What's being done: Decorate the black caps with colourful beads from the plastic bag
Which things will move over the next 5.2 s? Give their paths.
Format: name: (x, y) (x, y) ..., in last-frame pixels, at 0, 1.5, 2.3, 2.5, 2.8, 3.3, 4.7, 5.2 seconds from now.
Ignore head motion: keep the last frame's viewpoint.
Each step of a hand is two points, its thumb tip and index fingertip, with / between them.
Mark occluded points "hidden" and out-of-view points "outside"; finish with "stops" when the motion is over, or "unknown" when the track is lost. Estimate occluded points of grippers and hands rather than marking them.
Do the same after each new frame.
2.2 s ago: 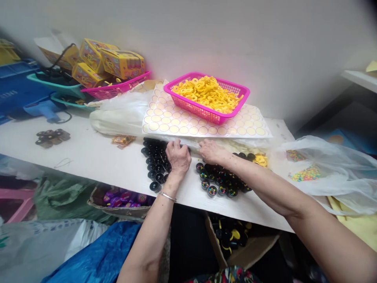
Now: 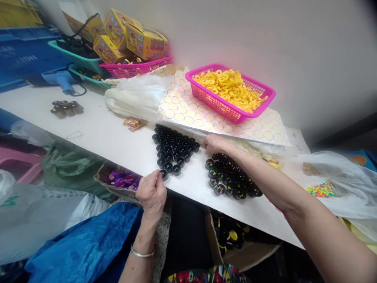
black round cap with colourful beads: (163, 175) (171, 176) stops
left hand: (160, 174)/(160, 170) (175, 178)/(168, 173) (192, 172)/(189, 164) (190, 170)/(187, 162) (189, 169)/(188, 168) (192, 173)/(189, 169) (184, 177)/(186, 171) (192, 173)/(189, 161)
right hand: (209, 148)/(206, 150) (183, 160)/(180, 162) (204, 146)/(203, 147) (204, 146)/(203, 148) (207, 148)/(205, 149) (202, 151)/(202, 153) (205, 146)/(205, 149) (209, 144)/(210, 146)

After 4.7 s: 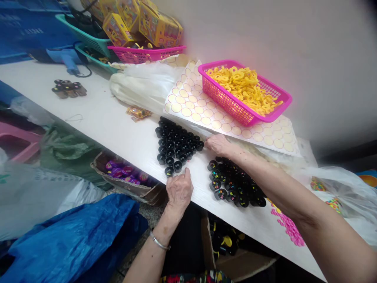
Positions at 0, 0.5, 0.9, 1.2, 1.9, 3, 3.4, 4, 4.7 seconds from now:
black round cap: (200, 145) (200, 145) (200, 145) (200, 145) (200, 145) (200, 145) (200, 145) (202, 153) (204, 150)
left hand: (184, 176)/(186, 170) (192, 172)/(190, 160) (193, 169)/(192, 160) (192, 169)/(193, 169) (168, 171)/(169, 169) (173, 174)/(166, 165) (178, 172)/(171, 165) stops
right hand: (209, 146)/(209, 149) (213, 144)/(213, 146) (211, 144)/(211, 145) (210, 145)/(210, 146) (204, 147)/(204, 150) (170, 173)/(170, 170) (184, 159)/(183, 159) (207, 154)/(203, 151) (203, 144)/(203, 146)

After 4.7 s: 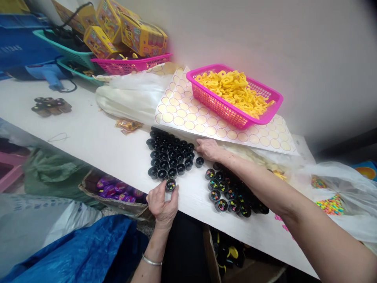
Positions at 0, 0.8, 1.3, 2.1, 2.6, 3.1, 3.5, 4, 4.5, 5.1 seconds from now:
black round cap with colourful beads: (171, 186) (201, 221) (278, 244) (306, 191) (311, 194) (317, 198) (328, 213) (297, 274) (297, 268) (288, 269)
left hand: (175, 187)/(167, 181) (209, 231)/(209, 224) (311, 274)/(307, 255) (330, 207)/(328, 198) (335, 209)/(334, 200) (345, 214)/(343, 202) (365, 242)/(350, 220) outside outside outside
right hand: (200, 152)/(200, 154) (220, 235)/(217, 246) outside (340, 195)/(331, 195) (354, 201)/(347, 200) (374, 202)/(364, 199) outside outside outside (332, 270)/outside

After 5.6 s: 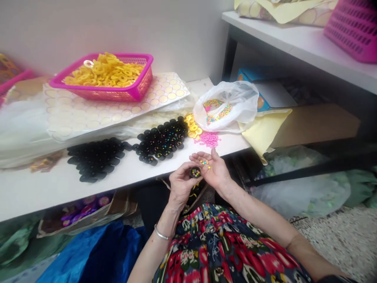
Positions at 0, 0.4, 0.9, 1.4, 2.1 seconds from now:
black round cap with colourful beads: (195, 173) (200, 167) (199, 166) (196, 167) (131, 162)
left hand: (201, 178)/(194, 166) (200, 172)/(201, 159) (203, 172)/(202, 159) (202, 172)/(197, 161) (138, 162)/(132, 158)
right hand: (211, 148)/(202, 153) (200, 152)/(200, 152) (200, 155)/(201, 152) (204, 147)/(205, 144) (226, 98)/(222, 98)

